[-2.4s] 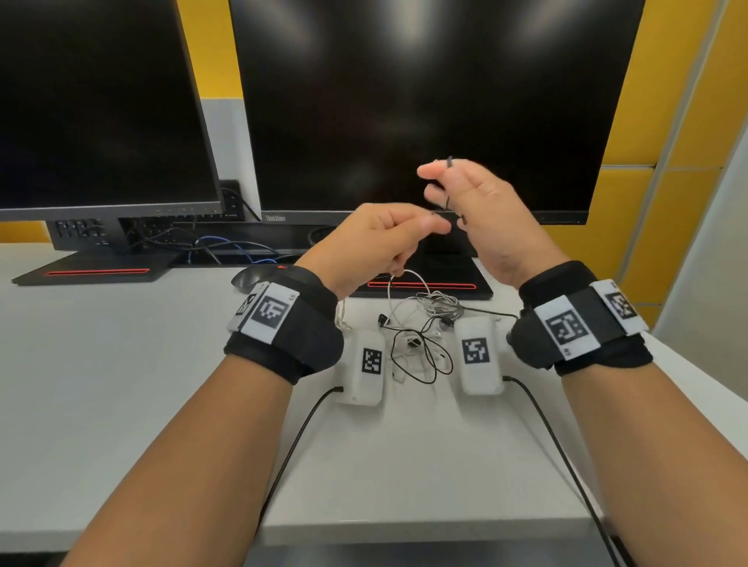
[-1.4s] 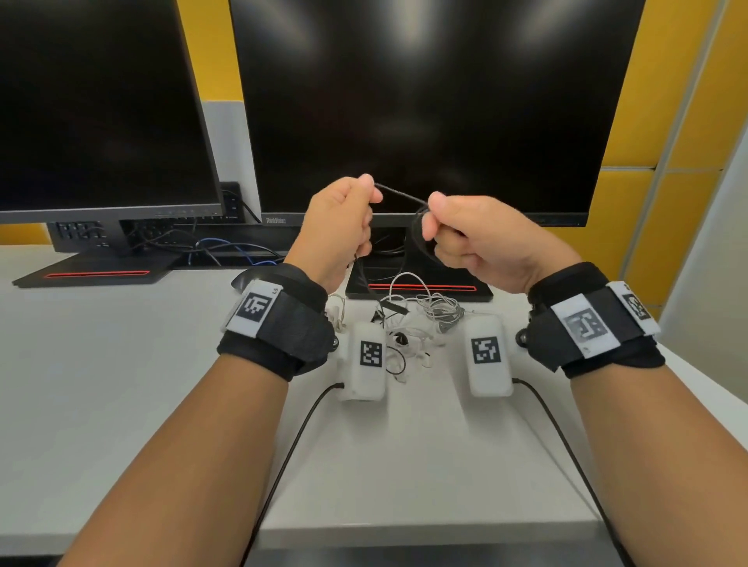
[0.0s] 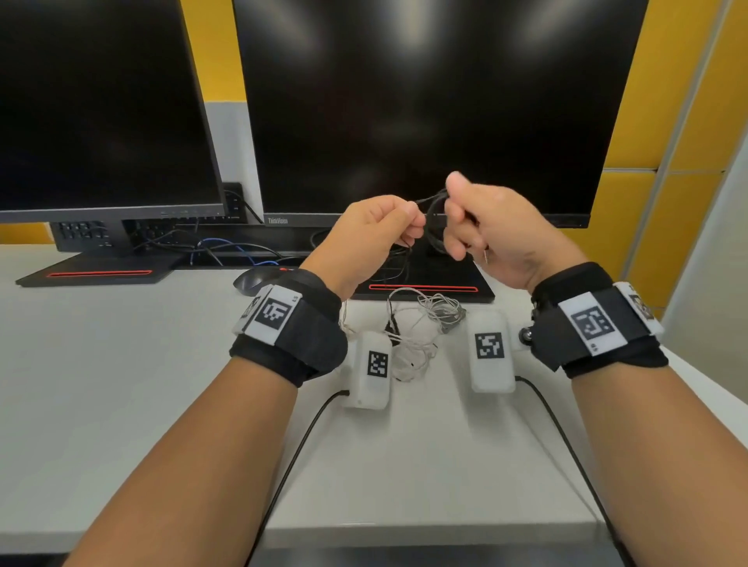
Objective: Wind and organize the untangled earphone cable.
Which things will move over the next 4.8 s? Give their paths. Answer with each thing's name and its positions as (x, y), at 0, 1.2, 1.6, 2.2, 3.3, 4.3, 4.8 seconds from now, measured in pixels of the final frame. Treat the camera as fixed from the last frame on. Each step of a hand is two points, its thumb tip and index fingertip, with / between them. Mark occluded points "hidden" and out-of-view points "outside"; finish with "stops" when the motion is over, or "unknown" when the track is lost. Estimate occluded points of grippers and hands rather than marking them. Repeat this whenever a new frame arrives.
black earphones: (432, 220) (478, 193) (437, 220) (437, 218) (438, 216) (446, 211) (461, 212)
left hand: (410, 206)/(429, 224) (402, 228)/(410, 232) (398, 219)/(411, 217) (419, 232)/(415, 221) (400, 219)/(402, 204) (408, 222)/(411, 230) (413, 223)/(421, 231)
right hand: (447, 178)/(449, 221) (468, 182)/(459, 187) (422, 221)/(418, 223) (421, 217)/(416, 221) (425, 213)/(421, 211) (434, 208)/(430, 202) (451, 210)/(446, 204)

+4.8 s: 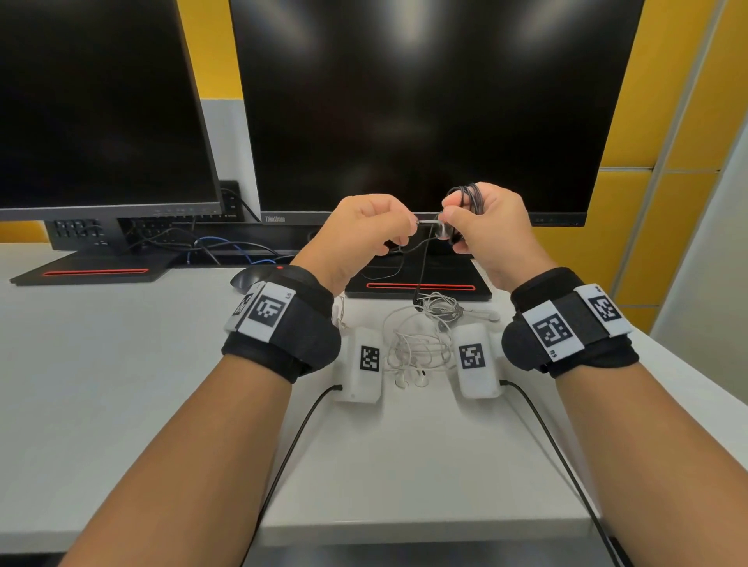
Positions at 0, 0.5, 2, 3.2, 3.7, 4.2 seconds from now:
black earphones: (458, 210) (433, 208) (437, 238) (393, 244) (409, 243) (414, 235)
left hand: (411, 221)/(418, 229) (432, 218)/(418, 211) (432, 200)/(444, 225) (394, 204)/(400, 220) (404, 210)/(414, 224) (406, 198)/(422, 220)
right hand: (448, 208)/(443, 202) (422, 201)/(408, 208) (430, 182)/(424, 216) (430, 227)/(416, 230) (427, 214)/(427, 204) (428, 218)/(423, 208)

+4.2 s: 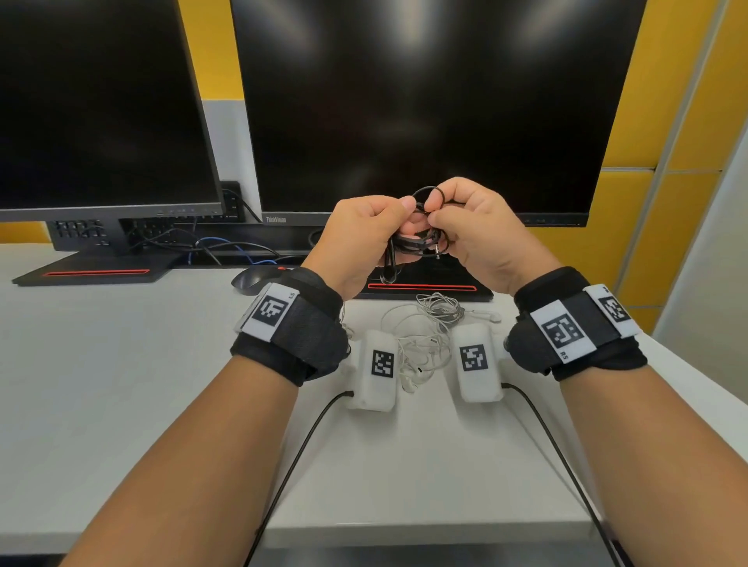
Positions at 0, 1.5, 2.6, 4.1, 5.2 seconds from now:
black earphones: (415, 236) (408, 246) (412, 245) (436, 230) (429, 223)
left hand: (407, 199)/(423, 220) (404, 218)/(412, 225) (407, 213)/(419, 210) (412, 213)/(429, 217) (415, 230)/(409, 212)
right hand: (429, 218)/(424, 208) (460, 220)/(442, 208) (420, 236)/(413, 231) (439, 208)/(437, 196) (443, 207)/(451, 195)

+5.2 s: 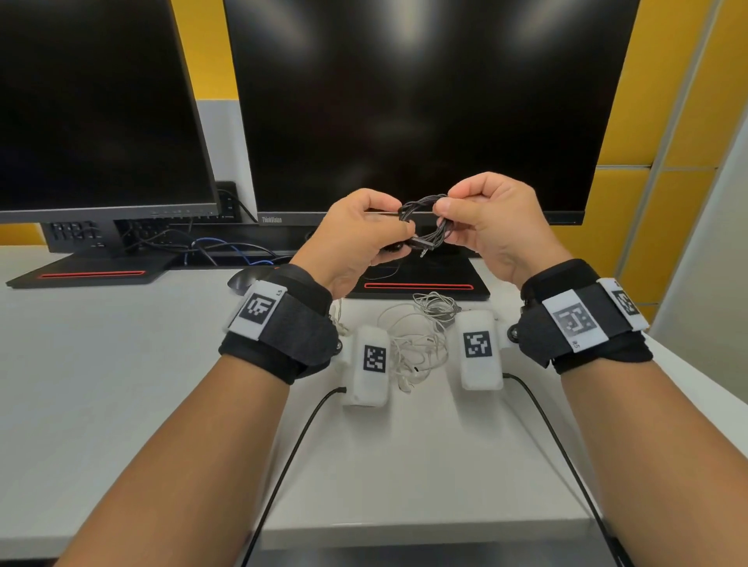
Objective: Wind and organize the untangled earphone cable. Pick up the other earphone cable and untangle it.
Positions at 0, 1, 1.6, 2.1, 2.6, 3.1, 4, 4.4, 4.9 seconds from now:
black earphones: (424, 222) (497, 352) (493, 358) stops
white earphones: (417, 350) hidden (437, 353) (409, 280) (412, 231) (378, 225) (427, 202) (379, 240) (387, 246)
left hand: (411, 229)/(404, 211) (463, 356)/(460, 348) (416, 393)/(416, 380) (420, 255)/(442, 218) (383, 210)/(377, 188) (341, 153)/(379, 168) (392, 242)/(397, 247) (334, 195)/(345, 189) (362, 184)/(371, 189)
right hand: (438, 206)/(446, 193) (507, 334)/(506, 333) (497, 299)/(491, 300) (422, 277)/(417, 277) (450, 153)/(423, 208) (415, 219)/(405, 215) (478, 157)/(490, 125) (434, 218)/(419, 201) (396, 198)/(386, 230)

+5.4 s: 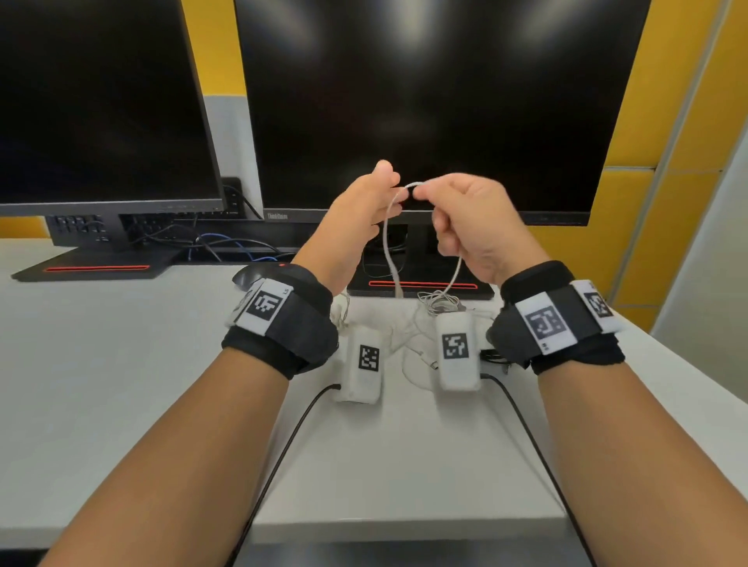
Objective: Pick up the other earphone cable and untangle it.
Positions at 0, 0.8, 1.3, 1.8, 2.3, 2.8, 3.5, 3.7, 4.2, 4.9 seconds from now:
white earphones: (403, 240) (421, 238) (409, 237) (408, 298) (400, 228) (412, 205) (418, 187) (439, 212) (439, 196) (440, 197)
left hand: (387, 167)/(408, 176) (403, 187)/(415, 215) (379, 184)/(390, 196) (414, 195)/(426, 201) (368, 203)/(375, 217) (370, 214)/(381, 234) (384, 188)/(397, 200) (436, 232)/(446, 237) (415, 206)/(420, 231) (425, 231)/(432, 245)
right hand: (427, 186)/(413, 194) (426, 183)/(414, 206) (449, 155)/(437, 186) (423, 195)/(414, 221) (462, 159)/(442, 169) (493, 139)/(468, 154) (458, 156)/(439, 177) (455, 172)/(434, 161) (454, 158)/(437, 180) (449, 160)/(417, 165)

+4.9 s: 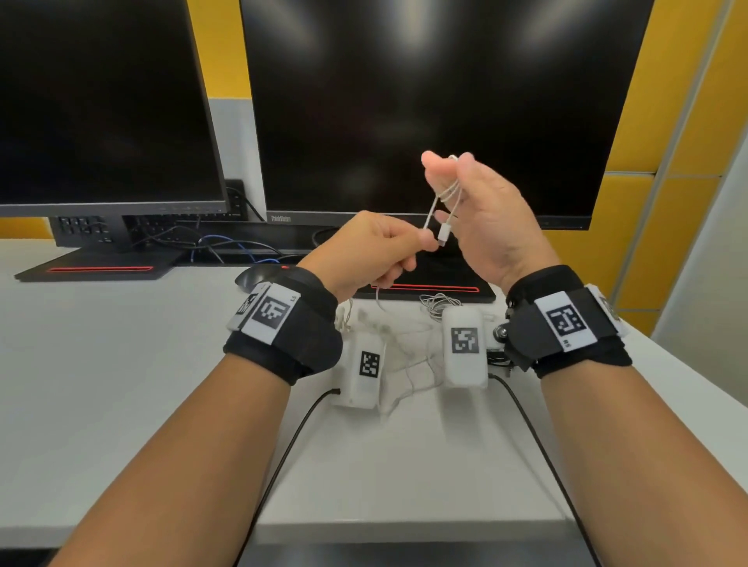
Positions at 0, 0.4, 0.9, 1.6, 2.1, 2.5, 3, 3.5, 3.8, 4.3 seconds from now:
white earphones: (444, 201) (433, 208) (416, 221) (446, 190) (419, 229) (445, 198) (413, 233) (433, 220) (446, 213) (428, 223)
left hand: (429, 234)/(435, 248) (393, 198)/(407, 219) (375, 182)/(393, 201) (408, 196)/(422, 224) (405, 192)/(425, 206) (424, 226)/(435, 238) (393, 210)/(402, 192) (411, 230)/(416, 237) (416, 258)/(418, 245) (414, 215)/(414, 226)
right hand: (453, 165)/(421, 169) (455, 158)/(437, 197) (432, 178)/(431, 222) (470, 148)/(445, 178) (427, 192)/(427, 233) (450, 163)/(425, 160) (418, 226)/(419, 233) (422, 204)/(420, 211) (445, 187)/(442, 190) (432, 201)/(435, 226)

